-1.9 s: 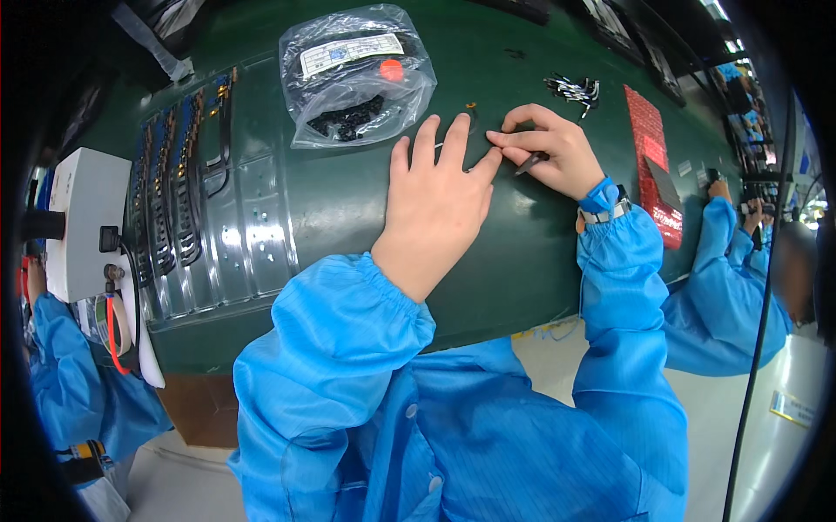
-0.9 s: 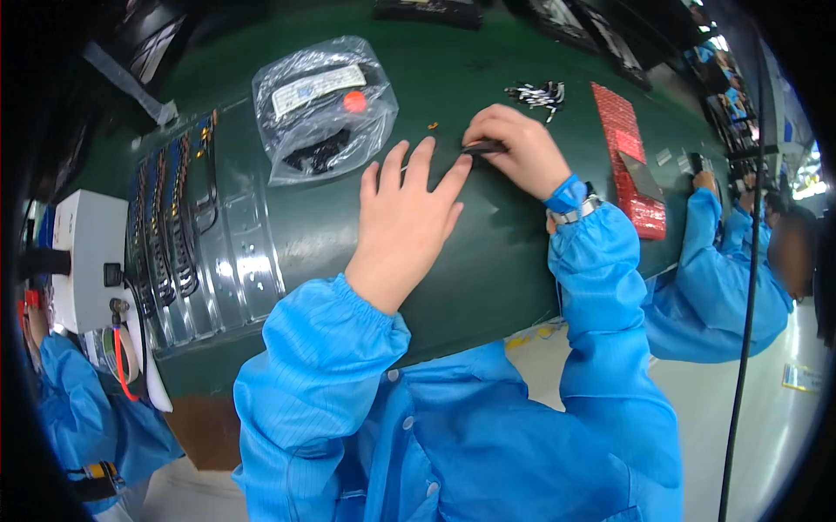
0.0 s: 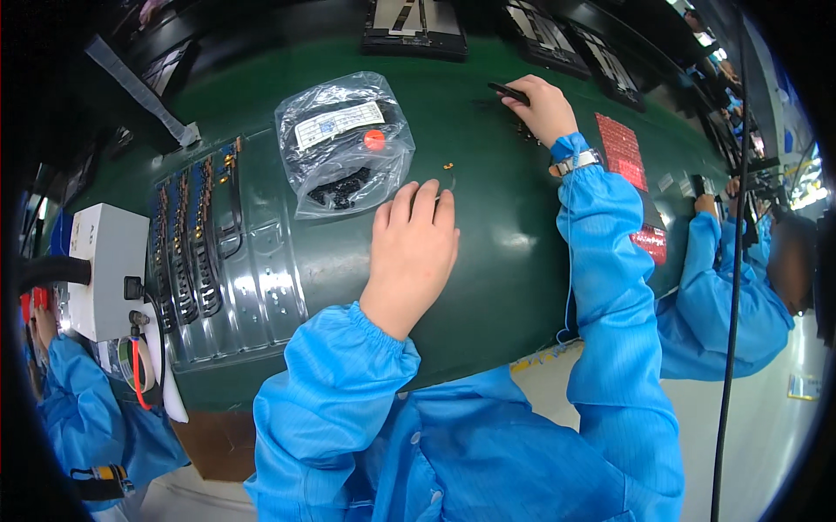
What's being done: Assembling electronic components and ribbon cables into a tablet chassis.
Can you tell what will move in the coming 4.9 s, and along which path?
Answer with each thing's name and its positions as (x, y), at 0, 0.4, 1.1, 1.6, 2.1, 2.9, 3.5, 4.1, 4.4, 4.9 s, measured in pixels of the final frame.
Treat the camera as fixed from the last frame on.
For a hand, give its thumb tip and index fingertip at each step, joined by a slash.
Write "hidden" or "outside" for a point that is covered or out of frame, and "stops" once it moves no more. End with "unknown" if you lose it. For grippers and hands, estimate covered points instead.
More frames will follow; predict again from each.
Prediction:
black tweezers: (509, 93) (504, 103) (497, 172) (471, 178) (475, 182) (489, 170) (499, 161) stops
bunch of small black-and-white cables: (525, 129) (525, 129) (525, 129) (525, 129) (525, 129) (525, 129) (525, 129) (525, 129) (525, 129) (542, 129)
small thin black cable with gold tip: (452, 177) (449, 179) (450, 183) (446, 191) (448, 187) (433, 190) (420, 193) (556, 148) (559, 132) hidden
left hand: (444, 231)/(444, 191) (445, 230)/(447, 192) (448, 230)/(451, 193) (452, 228)/(457, 193) (449, 225)/(455, 192) (443, 236)/(454, 197) (414, 199)/(413, 171) (419, 204)/(422, 186) (442, 213)/(449, 196) (553, 155)/(518, 100)
right hand: (504, 99)/(508, 89) (498, 112)/(502, 104) (485, 174)/(483, 160) (467, 179)/(459, 166) (471, 181)/(462, 167) (463, 179)/(462, 168) (438, 206)/(435, 187) (558, 138)/(553, 135) (562, 116)/(559, 118) (584, 133)/(582, 120)

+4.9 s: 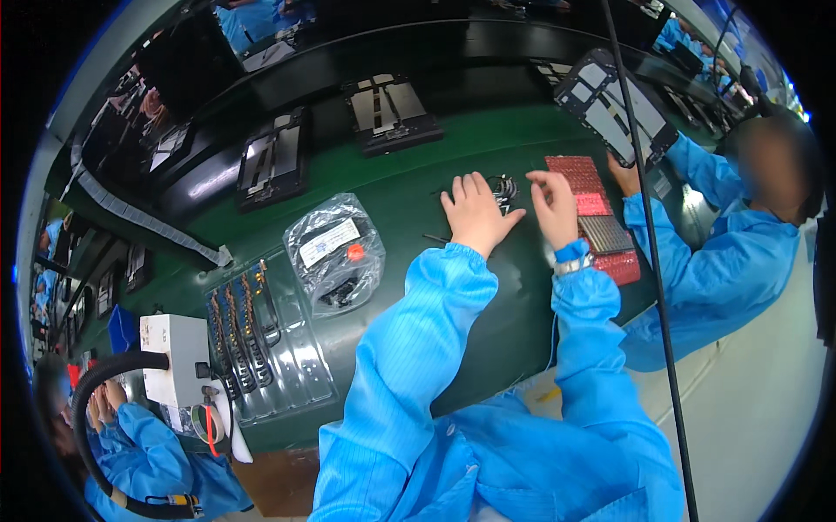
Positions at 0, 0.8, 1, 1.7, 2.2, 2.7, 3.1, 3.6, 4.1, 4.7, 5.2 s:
bunch of small black-and-white cables: (502, 191) (505, 190) (510, 194) (561, 330) (560, 352) (560, 338) (577, 363) (563, 294) (444, 327) (307, 388) (290, 371)
left hand: (515, 212)/(474, 173) (487, 204)/(485, 197) (495, 207)/(494, 208) (538, 346)/(537, 343) (529, 378)/(535, 362) (517, 375)/(527, 355) (515, 386)/(524, 369) (563, 347)/(574, 322) (392, 377)/(396, 354) (328, 403)/(322, 378) (304, 394)/(319, 399)
right hand: (535, 186)/(531, 174) (539, 196)/(534, 187) (541, 199)/(536, 191) (553, 344)/(542, 337) (540, 332)/(526, 340) (563, 329)/(554, 325) (583, 352)/(571, 338) (580, 272)/(561, 251) (439, 295)/(415, 282) (304, 385)/(270, 383) (297, 403)/(274, 372)

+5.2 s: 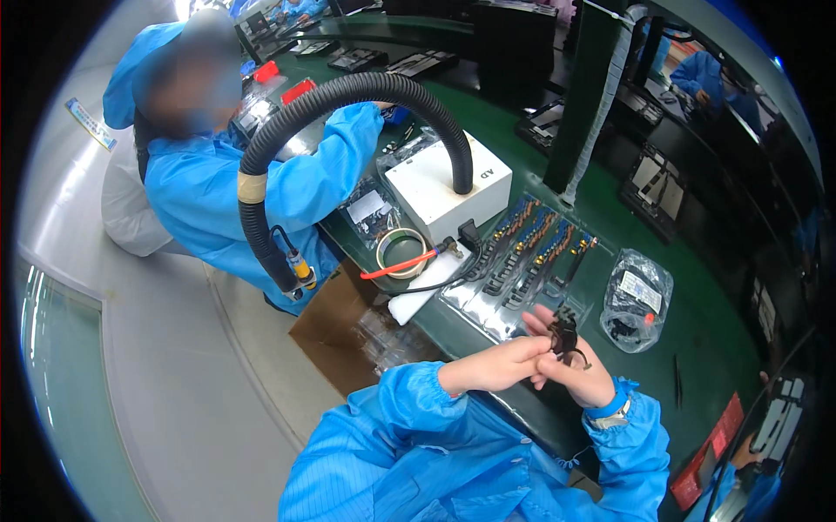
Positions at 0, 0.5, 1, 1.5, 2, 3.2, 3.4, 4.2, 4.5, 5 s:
black tweezers: (677, 380) (677, 380) (677, 380) (677, 380) (677, 380) (677, 380) (681, 374) (675, 405) (712, 410) (679, 459)
bunch of small black-and-white cables: (564, 335) (379, 178) (399, 254) (372, 141) (376, 99) hidden hidden hidden hidden hidden
open tablet chassis: hidden hidden hidden hidden hidden (628, 165) (628, 165) (591, 139) (675, 201) (620, 424)
left hand: (547, 358)/(545, 370) (389, 195)/(402, 203) (410, 270)/(423, 279) (383, 155)/(392, 164) (364, 182)/(360, 193) (508, 227)/(509, 223) (664, 238)/(665, 233) (584, 142)/(570, 148) (630, 189)/(633, 190) (564, 426)/(567, 374)
right hand: (543, 359)/(536, 314) (542, 429)/(548, 398) (532, 435)/(540, 398) (531, 435)/(539, 398) (534, 433)/(532, 406) (661, 383)/(679, 371) (670, 384)/(682, 378) (664, 402)/(674, 390) (704, 392)/(706, 377) (662, 453)/(665, 434)

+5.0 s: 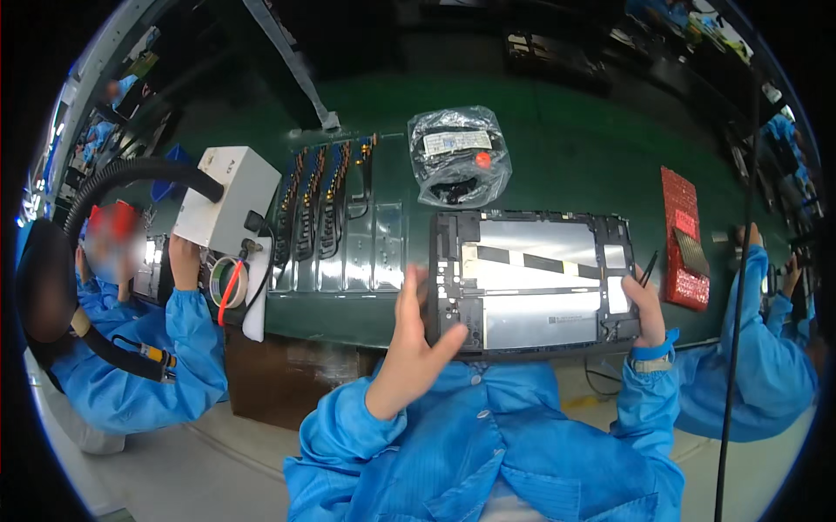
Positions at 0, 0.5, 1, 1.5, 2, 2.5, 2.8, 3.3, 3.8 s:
black tweezers: (648, 270) (590, 275) (508, 178) (496, 182) (494, 182) (501, 175) (504, 175) (494, 181) (549, 209)
open tablet chassis: (533, 283) (505, 267) stops
small black component: hidden hidden hidden (467, 188) (463, 189) (468, 183) (465, 185) (467, 188) (445, 161)
left hand: (465, 328)/(428, 274) (453, 327)/(439, 279) (440, 182)/(452, 173) (435, 191)/(457, 166) (437, 192)/(457, 167) (453, 189)/(459, 171) (457, 191)/(457, 177) (452, 189)/(459, 177) (439, 183)/(454, 171)
right hand: (624, 277)/(613, 255) (599, 272)/(605, 250) (490, 180)/(484, 172) (500, 193)/(495, 177) (496, 195)/(492, 180) (499, 191)/(495, 176) (504, 187)/(500, 172) (494, 194)/(492, 177) (545, 215)/(538, 196)

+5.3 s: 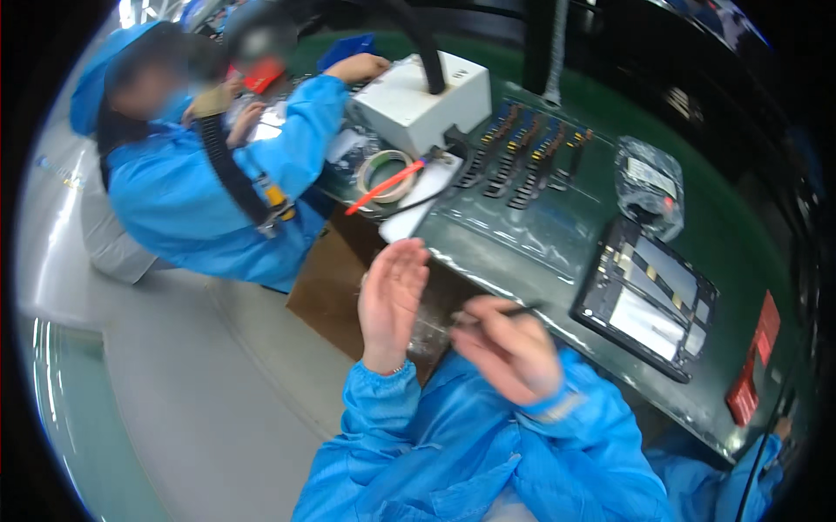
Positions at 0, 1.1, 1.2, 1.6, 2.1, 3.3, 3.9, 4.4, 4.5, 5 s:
black tweezers: (509, 313) (703, 275) (706, 274) (704, 277) (702, 272) (748, 313) (687, 361) (644, 389) (639, 388) (650, 367)
small black component: (462, 318) (676, 258) (676, 257) hidden hidden hidden hidden hidden hidden hidden
black L-shaped ribbon cable: hidden hidden hidden hidden hidden hidden (672, 303) (663, 321) (634, 334) (628, 313)
left hand: (378, 260)/(401, 240) (656, 252)/(672, 246) (656, 252)/(673, 247) (658, 247)/(676, 234) (657, 244)/(672, 230) (585, 127)/(592, 114) (650, 351)/(666, 336) (635, 334)/(656, 324) (618, 317)/(642, 311) (383, 292)/(380, 289)
right hand: (497, 320)/(471, 302) (683, 267)/(684, 257) (686, 267)/(687, 257) (685, 269)/(684, 258) (683, 265)/(684, 254) (726, 283)/(722, 270) (653, 341)/(648, 326) (642, 348)/(650, 331) (635, 349)/(642, 330) (616, 345)/(619, 324)

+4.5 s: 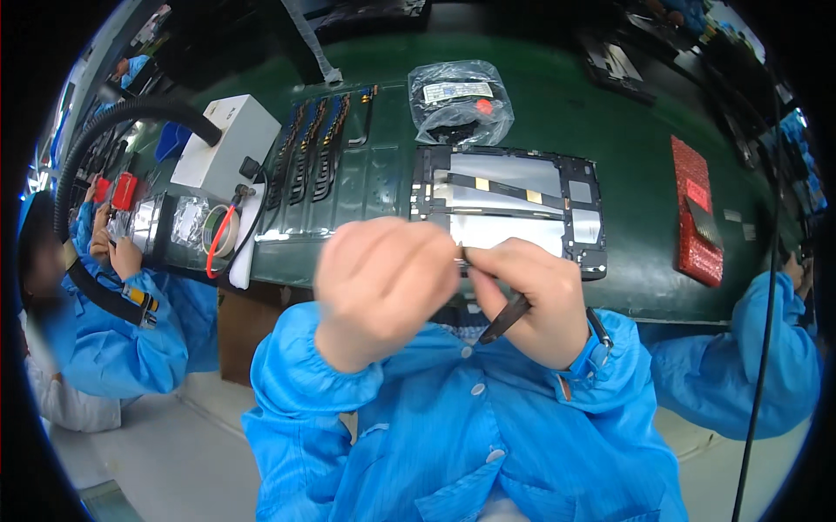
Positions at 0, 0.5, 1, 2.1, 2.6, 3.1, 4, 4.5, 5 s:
black tweezers: (506, 318) (522, 286) (510, 306) (519, 306) (682, 278) (526, 184) (538, 202) (628, 202) (630, 184)
black L-shaped ribbon cable: (462, 261) (461, 241) (447, 268) (442, 247) (614, 247) (519, 151) (526, 153) (560, 162) (560, 163)
left hand: (425, 252)/(436, 233) (264, 327)/(261, 326) (415, 244)/(410, 212) (365, 199)/(362, 183) (343, 172)/(347, 161) (469, 129)/(487, 90) (487, 168)/(513, 110) (485, 181)/(524, 149) (485, 178)/(514, 166)
right hand: (477, 277)/(470, 252) (466, 281)/(455, 257) (455, 311)/(439, 278) (457, 263)/(451, 237) (632, 232)/(629, 213) (538, 165)/(527, 145) (537, 179)/(528, 162) (606, 192)/(599, 174) (598, 180)/(598, 173)

